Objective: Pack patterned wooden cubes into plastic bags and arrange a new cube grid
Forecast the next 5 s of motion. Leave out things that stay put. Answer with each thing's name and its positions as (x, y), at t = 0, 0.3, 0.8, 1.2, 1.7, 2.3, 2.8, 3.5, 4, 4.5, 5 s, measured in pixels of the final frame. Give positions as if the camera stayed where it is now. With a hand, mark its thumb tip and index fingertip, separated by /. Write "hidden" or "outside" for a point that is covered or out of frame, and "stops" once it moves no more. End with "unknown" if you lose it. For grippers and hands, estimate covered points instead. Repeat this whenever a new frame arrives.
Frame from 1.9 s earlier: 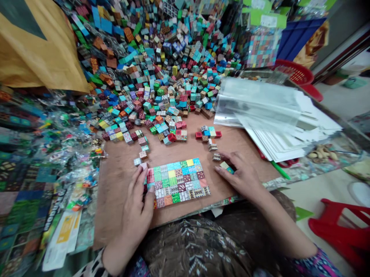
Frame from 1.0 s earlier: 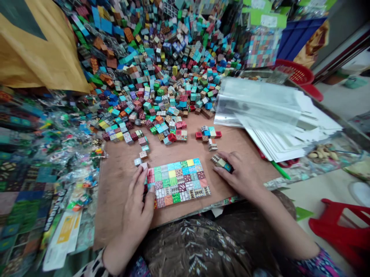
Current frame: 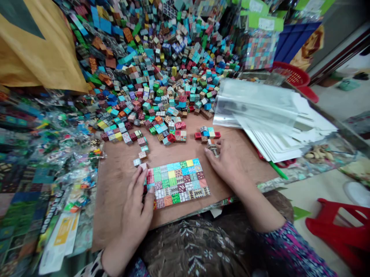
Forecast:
strip of brown, white and green cubes: (214, 150) (212, 145) (211, 156) (210, 159) (199, 154) (192, 149) (194, 152) (185, 153) (172, 160) (175, 160) hidden
left hand: (151, 187)/(148, 169) (151, 188)/(149, 168) (152, 188)/(149, 169) (152, 187)/(149, 168) (152, 188)/(149, 169) (152, 188)/(150, 170) (152, 189)/(150, 169) (153, 189)/(151, 168) (153, 189)/(150, 169) (154, 190)/(150, 168) (181, 216)/(174, 165)
right hand: (206, 149)/(212, 144) (207, 144)/(209, 143) (210, 159)/(210, 155) (210, 162)/(208, 156) (199, 155)/(194, 150) (185, 153)/(187, 145) (201, 152)/(201, 143) (196, 152)/(193, 149) (181, 159)/(175, 159) (190, 166)/(188, 151) (178, 192)/(175, 160)

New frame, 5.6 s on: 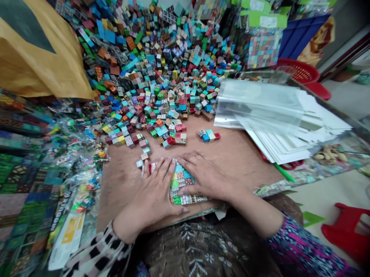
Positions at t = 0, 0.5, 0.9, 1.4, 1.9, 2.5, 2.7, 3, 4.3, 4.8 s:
red cube: hidden hidden hidden hidden hidden hidden hidden hidden (206, 154) (197, 158)
right hand: (177, 194)/(176, 161) (178, 162)/(174, 149) (170, 144)/(170, 142) (198, 157)/(197, 158) (203, 159)/(194, 159) (202, 158)/(195, 160) (205, 158)/(192, 158) (204, 158)/(193, 159) (212, 152)/(199, 151) (204, 158)/(201, 164)

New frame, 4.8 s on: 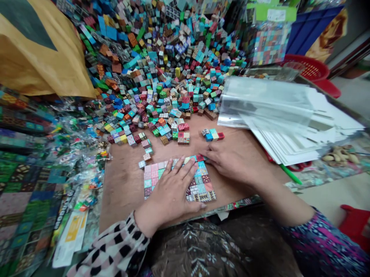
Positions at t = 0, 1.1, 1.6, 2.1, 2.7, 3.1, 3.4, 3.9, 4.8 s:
grid of patterned cubes: (179, 182) (179, 182) (179, 182) (179, 182) (179, 182) (177, 186) (175, 183) (172, 185) (175, 187)
left hand: (205, 209)/(197, 166) (205, 208)/(201, 167) (208, 211)/(203, 169) (149, 195)/(137, 173) (143, 193)/(136, 172) (148, 193)/(140, 172) (152, 193)/(143, 172) (151, 195)/(142, 174) (175, 220)/(174, 164)
right hand: (207, 158)/(204, 164) (209, 158)/(199, 160) (207, 157)/(202, 153) (219, 170)/(213, 160) (218, 170)/(210, 164) (215, 172)/(207, 163) (201, 170)/(198, 156) (193, 175)/(194, 157) (196, 212)/(177, 165)

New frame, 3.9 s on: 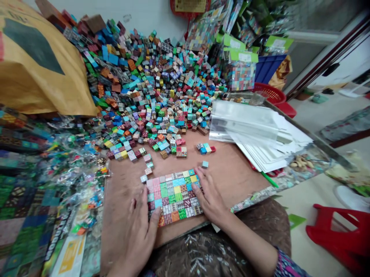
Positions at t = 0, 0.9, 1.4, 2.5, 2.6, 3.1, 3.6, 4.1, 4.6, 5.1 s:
left hand: (155, 209)/(146, 188) (179, 233)/(176, 177) (180, 221)/(177, 176) unknown
right hand: (194, 186)/(194, 169) (199, 222)/(179, 177) (196, 220)/(176, 177) (220, 211)/(209, 207) (219, 209)/(208, 207) (213, 200)/(206, 198) (212, 191)/(203, 189) (208, 182)/(200, 181) (207, 176)/(197, 172) (212, 167)/(205, 161)

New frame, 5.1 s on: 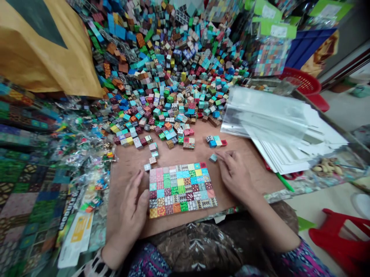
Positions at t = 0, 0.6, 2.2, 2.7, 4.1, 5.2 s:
light blue cube: (213, 158) (213, 158) (213, 158) (211, 159) (228, 143) hidden
white patterned cube: (147, 167) hidden hidden (145, 158) hidden hidden
right hand: (220, 161)/(213, 155) (216, 162)/(212, 155) (216, 161)/(212, 154) (214, 163)/(211, 157) (227, 148)/(225, 144) (215, 147)/(213, 137)

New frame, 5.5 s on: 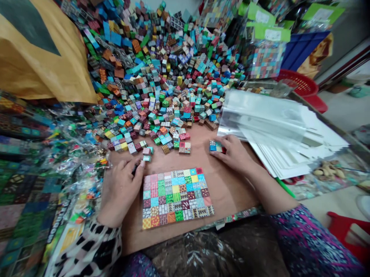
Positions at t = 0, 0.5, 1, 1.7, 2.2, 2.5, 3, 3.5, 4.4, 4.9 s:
cluster of blue, cream and red cubes: (216, 146) (202, 148) (193, 149) (198, 151) (198, 152) (198, 153) (196, 154) (195, 153) (199, 155) (198, 155)
block of red and beige cubes: (185, 148) (185, 148) (184, 147) (190, 151) (191, 152) (190, 153) (188, 155) (186, 154) (185, 155) (182, 156)
left hand: (143, 163)/(142, 157) (143, 163)/(142, 156) (143, 163)/(142, 156) (163, 159)/(164, 154) (181, 151)/(180, 146) (181, 148)/(177, 146) (175, 153)/(174, 149) (178, 160)/(180, 152) (182, 160)/(182, 155) (146, 153)/(146, 147)
right hand: (212, 151)/(212, 140) (198, 153)/(198, 145) (184, 155)/(187, 143) (188, 155)/(187, 144) (190, 157)/(187, 145) (190, 158)/(185, 145) (188, 161)/(184, 149) (190, 161)/(187, 143) (199, 161)/(197, 152) (198, 163)/(194, 151)

